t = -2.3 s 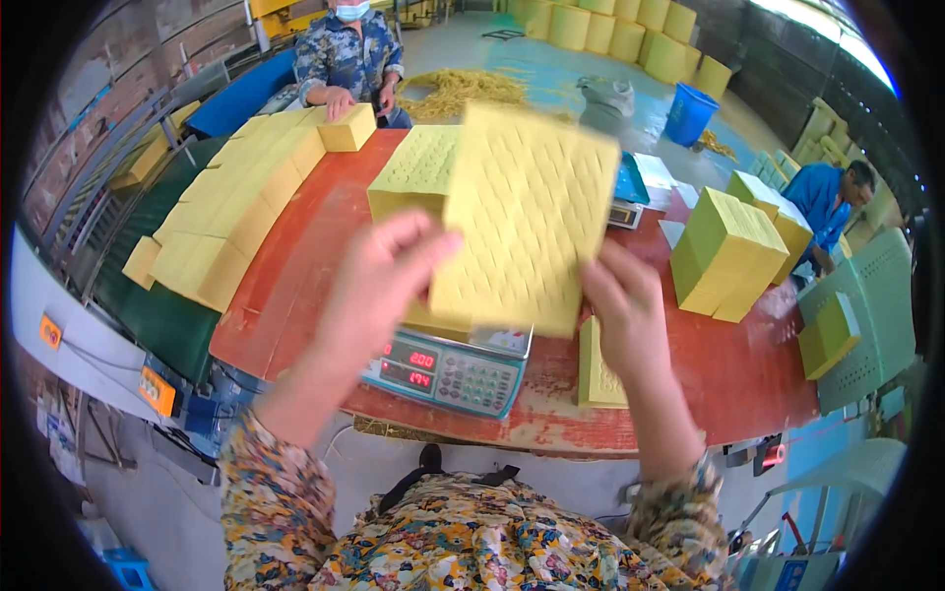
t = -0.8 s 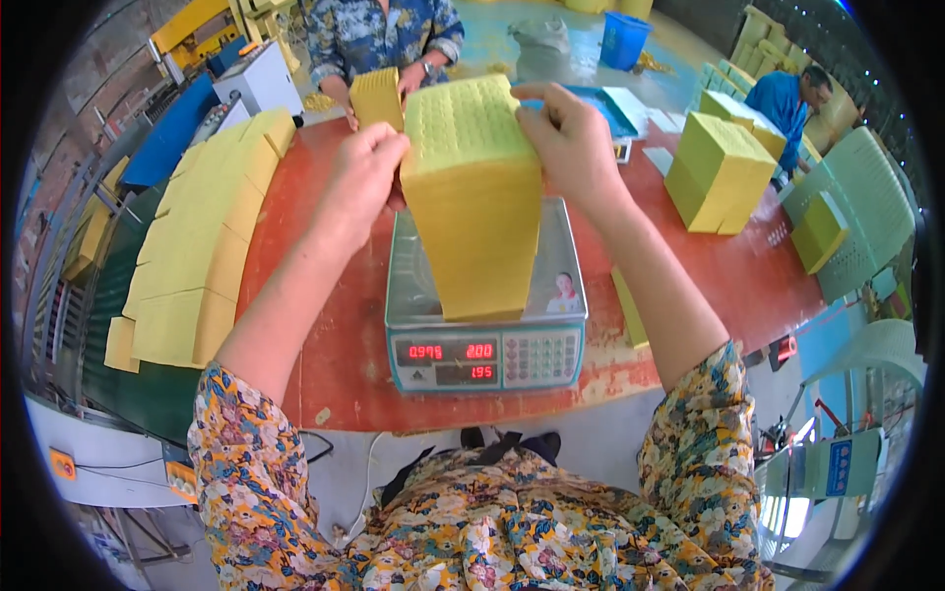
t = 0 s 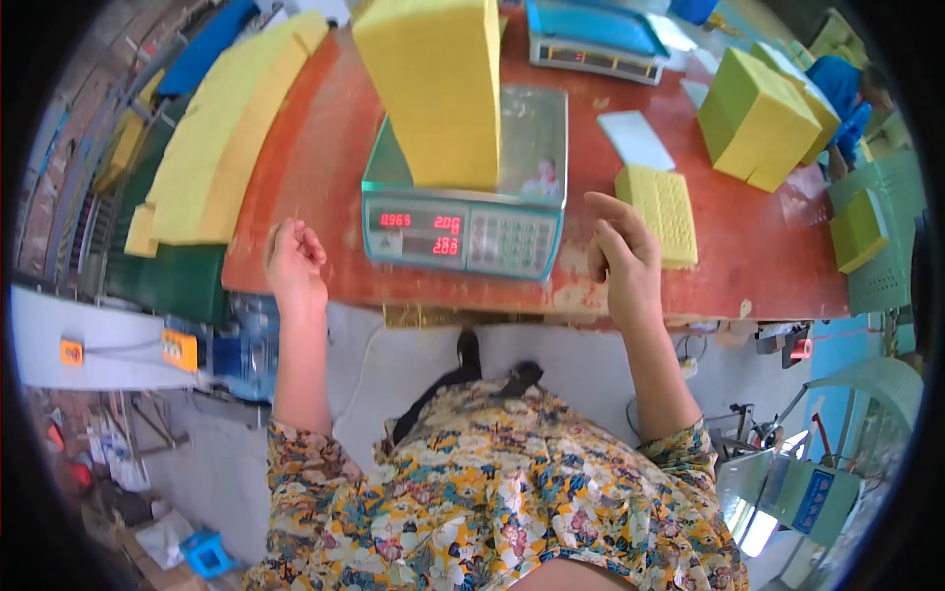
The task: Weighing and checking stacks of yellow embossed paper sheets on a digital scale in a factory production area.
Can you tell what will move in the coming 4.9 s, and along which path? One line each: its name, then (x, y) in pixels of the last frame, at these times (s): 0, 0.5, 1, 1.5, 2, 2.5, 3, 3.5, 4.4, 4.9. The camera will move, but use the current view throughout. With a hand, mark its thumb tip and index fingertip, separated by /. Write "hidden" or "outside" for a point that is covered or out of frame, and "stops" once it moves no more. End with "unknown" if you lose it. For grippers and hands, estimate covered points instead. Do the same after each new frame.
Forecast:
tall yellow paper stack: (440, 89) (440, 89) (440, 89) (440, 89) (409, 111) (391, 106) (410, 110) (424, 132) (501, 190) (696, 247)
left hand: (286, 201)/(296, 208) (307, 257)/(316, 262) (297, 152)/(309, 155) outside outside outside outside (405, 41)/(445, 13) (586, 179)/(599, 81) (793, 275)/(810, 220)
right hand: (597, 205)/(584, 187) (592, 282)/(580, 262) (553, 224)/(544, 206) (520, 55)/(527, 46) (501, 34)/(491, 41) (491, 33)/(479, 41) (491, 38)/(468, 59) (526, 155)/(529, 142) (611, 328)/(590, 306) (764, 344)/(751, 329)

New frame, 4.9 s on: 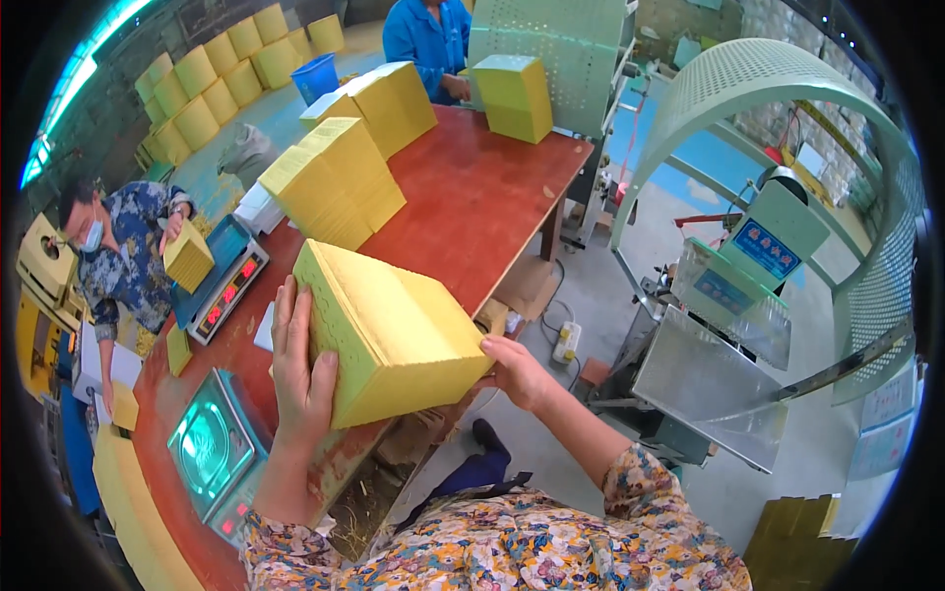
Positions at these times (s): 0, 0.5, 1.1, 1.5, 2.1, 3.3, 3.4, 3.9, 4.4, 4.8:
tall yellow paper stack: (387, 337) (426, 210) (445, 139) (444, 132) (443, 111) (438, 124) (438, 122) (437, 108) stops
yellow paper stack with white top sheet: (512, 98) (512, 98) (512, 98) (512, 98) (512, 98) (486, 82) (482, 80) (470, 72) (473, 71) (469, 77)
left hand: (331, 353)/(306, 290) (404, 200)/(383, 169) (436, 110)/(415, 102) (436, 103)/(415, 98) (428, 95)/(406, 94) (472, 171)/(432, 161) (471, 169)/(431, 158) (466, 153)/(427, 140) (469, 146)/(431, 134) (496, 176)/(470, 165)
right hand: (485, 340)/(466, 343) (499, 220)/(482, 230) (489, 159)/(476, 168) (485, 146)/(476, 162) (562, 167)/(573, 175) (519, 141)/(522, 148) (512, 139)/(515, 146) (495, 136)/(498, 142) (499, 132)/(501, 139) (508, 130)/(509, 135)

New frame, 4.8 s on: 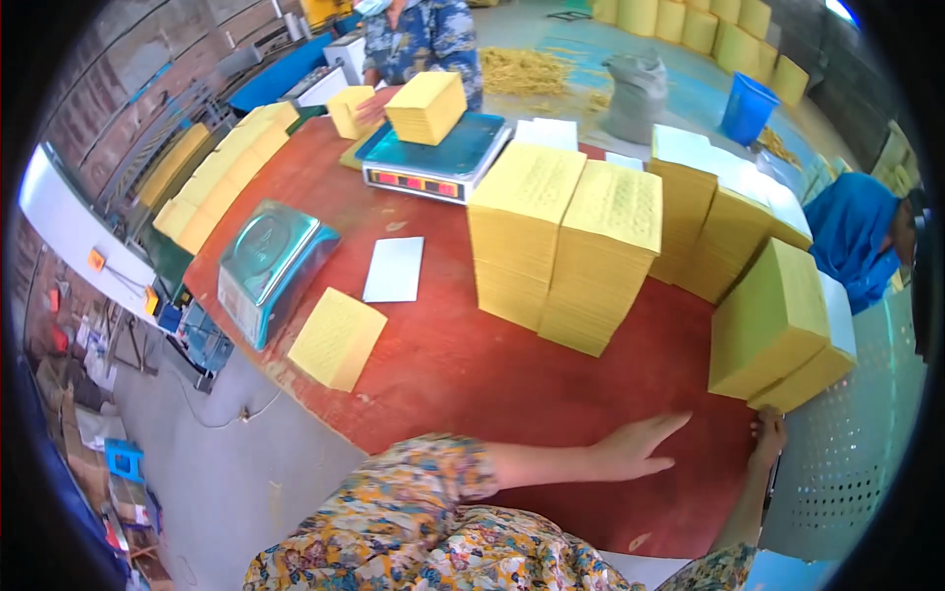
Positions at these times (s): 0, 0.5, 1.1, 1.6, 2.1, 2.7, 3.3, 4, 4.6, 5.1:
pair of tall yellow paper stacks: (561, 244) (561, 244) (570, 240) (657, 262) (668, 264) (657, 265) stops
short yellow paper stack: hidden hidden hidden hidden hidden hidden (175, 254) (175, 254) (175, 254) (194, 249)
left hand: (662, 457)/(675, 411) (391, 255)/(416, 265) (495, 232)/(510, 232) (590, 235)/(604, 242) (593, 236)/(600, 243) (415, 456)/(429, 417) (376, 464)/(389, 437) (283, 452)/(273, 422) (167, 290)/(166, 277) (199, 241)/(198, 225)
right hand: (765, 403)/(759, 406) (709, 415)/(701, 411) (628, 325)/(622, 310) (688, 358)/(688, 346) (647, 401)/(661, 388) (649, 433)/(662, 420) (654, 424)/(666, 410) (296, 396)/(288, 380) (205, 385)/(203, 381) (195, 355)/(197, 357)

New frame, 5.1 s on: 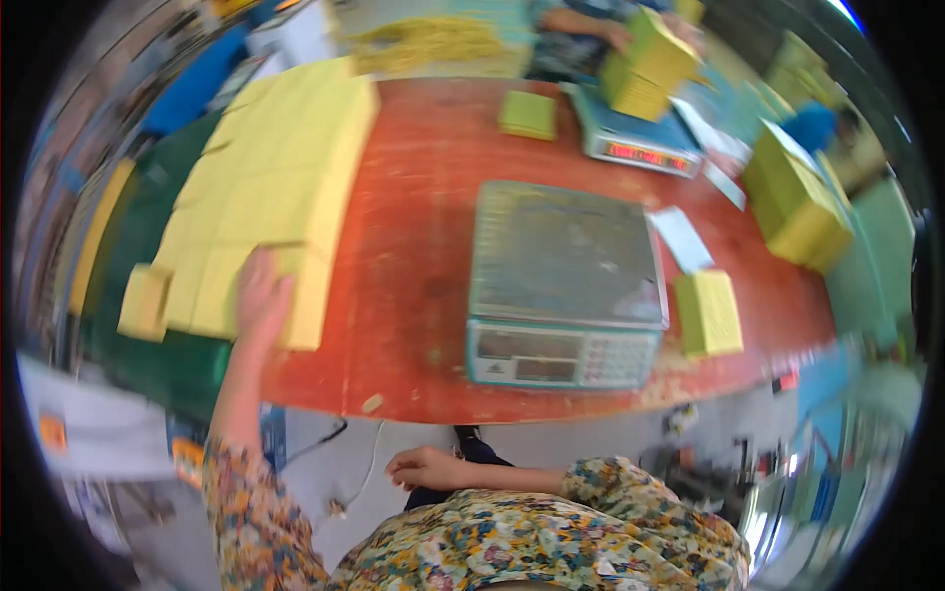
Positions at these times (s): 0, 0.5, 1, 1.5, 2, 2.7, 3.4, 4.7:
short yellow paper stack: (283, 295) (337, 404) (510, 308) (589, 221) (590, 231) stops
short yellow paper stack: (300, 211) (300, 211) (300, 211) (300, 211) (305, 216) (375, 370) (364, 418) (652, 148)
left hand: (290, 277)/(271, 248) (326, 402)/(300, 361) (465, 320)/(510, 291) (525, 274)/(554, 261) (336, 197)/(293, 174) (351, 426)/(365, 383) (312, 451)/(349, 420) (610, 114)/(589, 128)
right hand: (397, 474)/(390, 474) (383, 441)/(364, 424) (499, 404)/(530, 345) (606, 249)/(607, 196) (605, 270)/(615, 210) (398, 367)/(410, 329) (384, 425)/(407, 396) (645, 160)/(628, 174)

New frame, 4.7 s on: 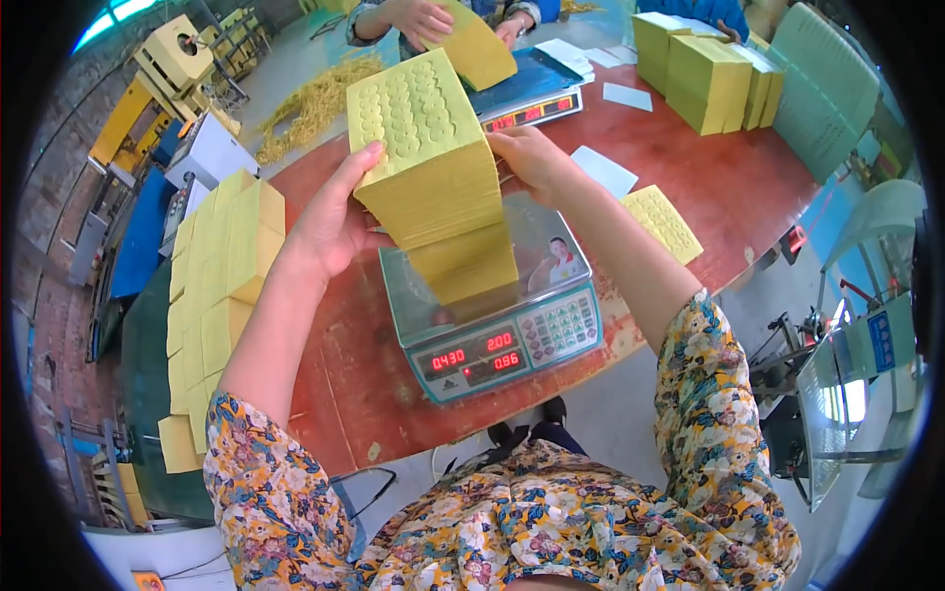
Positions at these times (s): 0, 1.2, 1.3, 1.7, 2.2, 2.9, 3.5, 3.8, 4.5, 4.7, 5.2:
short yellow paper stack: (462, 263) (463, 265) (468, 261) (482, 252) (479, 239) stops
short yellow paper stack: (422, 148) (425, 168) (435, 155) stops
thin bunch of yellow embossed sheets: hidden hidden hidden hidden hidden hidden hidden (672, 220) (657, 218) (657, 223) (690, 268)
left hand: (376, 143)/(397, 151) (379, 205)/(396, 194) (386, 201)/(403, 190) (365, 212)/(376, 201) (369, 412)/(340, 393) (371, 410)/(344, 391) (580, 368)/(588, 356) (681, 261)/(679, 247) (673, 261)/(667, 245) (671, 261)/(666, 248) (699, 306)/(695, 304)
right hand: (474, 139)/(470, 159) (489, 150)/(471, 150) (490, 148)/(470, 150) (523, 140)/(501, 142) (635, 281)/(626, 277) (620, 277)/(619, 272) (611, 285)/(607, 285) (653, 316)/(643, 319) (706, 238)/(701, 237) (701, 243)/(697, 241) (710, 267)/(695, 272)

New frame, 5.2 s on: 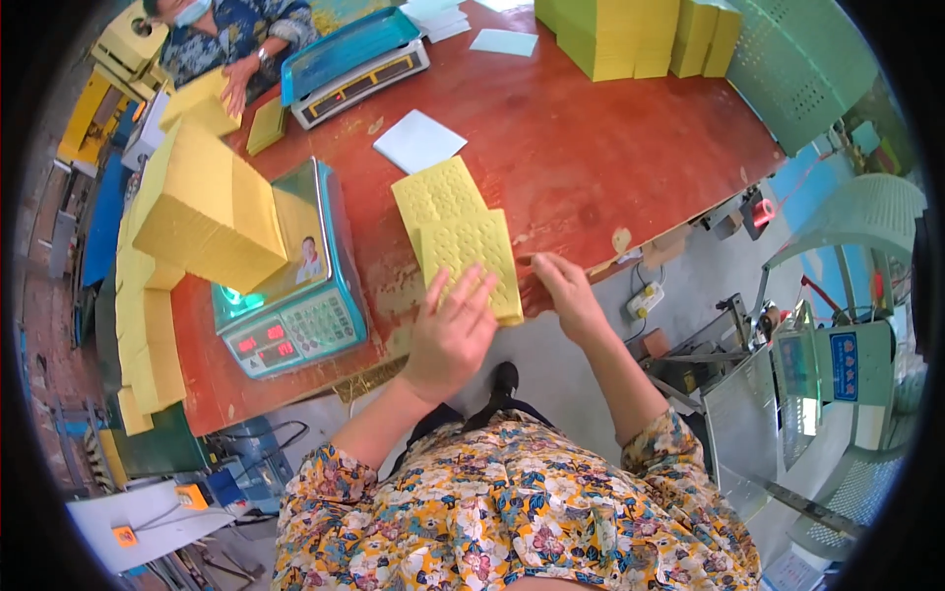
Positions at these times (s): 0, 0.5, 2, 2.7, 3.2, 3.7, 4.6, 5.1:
short yellow paper stack: (248, 239) (248, 239) (248, 239) (248, 239) (248, 239) (248, 239) (267, 259) (277, 286)
short yellow paper stack: (182, 204) (182, 204) (182, 204) (182, 204) (182, 204) (182, 204) (197, 201) (198, 224)
thin bunch of yellow embossed sheets: (470, 267) (394, 320) (178, 156) hidden hidden hidden hidden hidden
left hand: (488, 315)/(479, 312) (358, 348)/(378, 340) (138, 204)/(153, 218) (243, 376)/(250, 390) (243, 371)/(250, 382) (205, 357)/(215, 358) (159, 196)/(195, 189) (176, 203)/(218, 203)
right hand: (535, 258)/(523, 261) (438, 334)/(427, 300) (184, 121)/(200, 105) (424, 292)/(416, 288) (426, 292)/(418, 289) (425, 297)/(418, 294) (269, 171)/(274, 174) (346, 231)/(355, 216)

